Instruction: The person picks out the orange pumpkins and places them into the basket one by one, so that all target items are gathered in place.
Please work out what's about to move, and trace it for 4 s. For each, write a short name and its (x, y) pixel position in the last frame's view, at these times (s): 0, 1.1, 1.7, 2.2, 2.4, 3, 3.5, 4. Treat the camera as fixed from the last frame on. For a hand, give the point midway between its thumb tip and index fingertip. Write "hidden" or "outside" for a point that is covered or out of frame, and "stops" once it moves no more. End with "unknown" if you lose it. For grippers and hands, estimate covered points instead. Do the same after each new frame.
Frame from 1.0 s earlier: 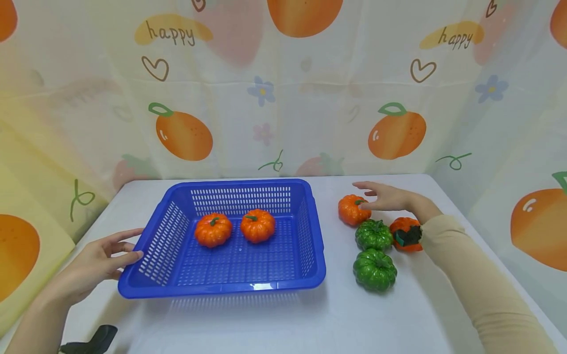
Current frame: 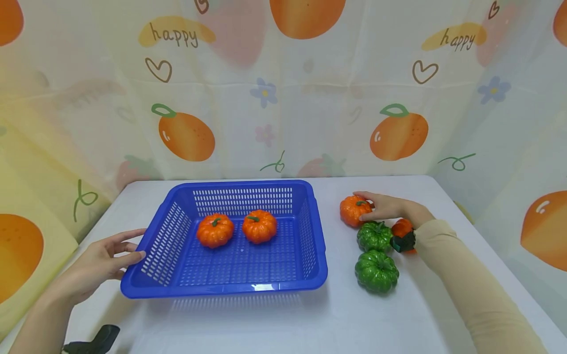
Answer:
orange pumpkin: (355, 210) (350, 198) (346, 187) (337, 180) (330, 177) (310, 177) (293, 181) (273, 187)
right hand: (350, 206) (346, 193) (342, 182) (332, 175) (325, 172) (306, 172) (289, 176) (268, 182)

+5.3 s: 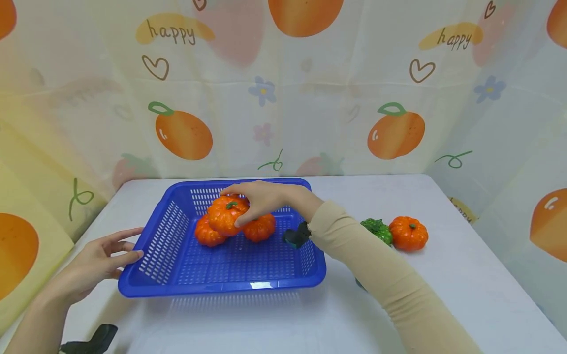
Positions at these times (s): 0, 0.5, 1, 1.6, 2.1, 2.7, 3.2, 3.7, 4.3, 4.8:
orange pumpkin: (228, 214) (214, 226) (205, 237) (201, 250) (202, 260) stops
right hand: (224, 210) (209, 221) (199, 232) (196, 245) (197, 254) (196, 259) (195, 259) (195, 258) (197, 253) (209, 245)

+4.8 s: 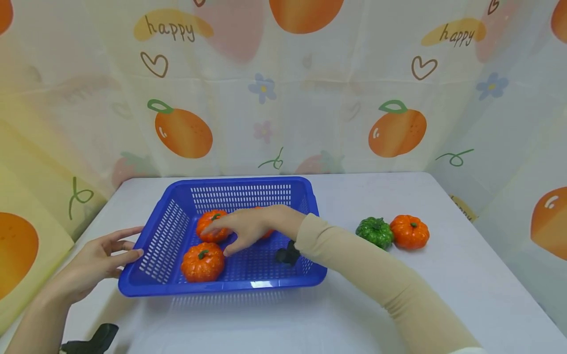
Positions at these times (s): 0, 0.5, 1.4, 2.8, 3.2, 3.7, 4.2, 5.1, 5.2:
right hand: (209, 244) (226, 226) (275, 206) (366, 203) (389, 200) (402, 207) (406, 216) (406, 226) (406, 226)

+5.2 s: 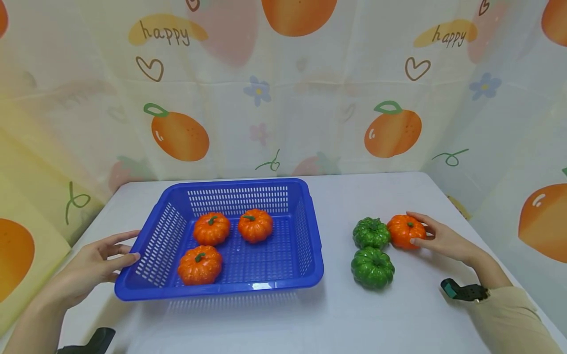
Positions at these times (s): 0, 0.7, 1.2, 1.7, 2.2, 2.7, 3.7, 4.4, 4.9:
orange pumpkin: (406, 232) (406, 230) (408, 221) (408, 213) (398, 207) (381, 197) (339, 184) (311, 184) (294, 191)
right hand: (402, 226) (404, 224) (406, 216) (405, 209) (394, 203) (378, 193) (335, 181) (305, 180) (288, 187)

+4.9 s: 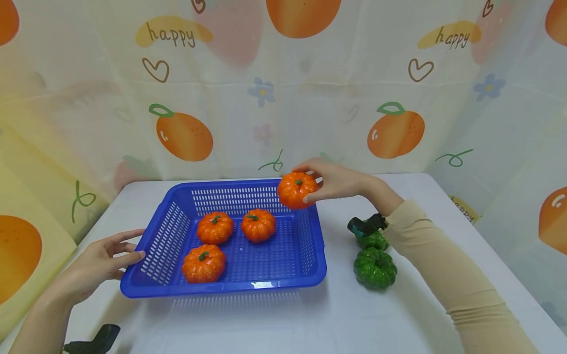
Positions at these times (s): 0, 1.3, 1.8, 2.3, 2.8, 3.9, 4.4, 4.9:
orange pumpkin: (298, 191) (258, 221) (253, 235) (253, 247) (254, 254) stops
right hand: (292, 187) (251, 217) (245, 233) (245, 244) (245, 251) (248, 253) (248, 251) (251, 234)

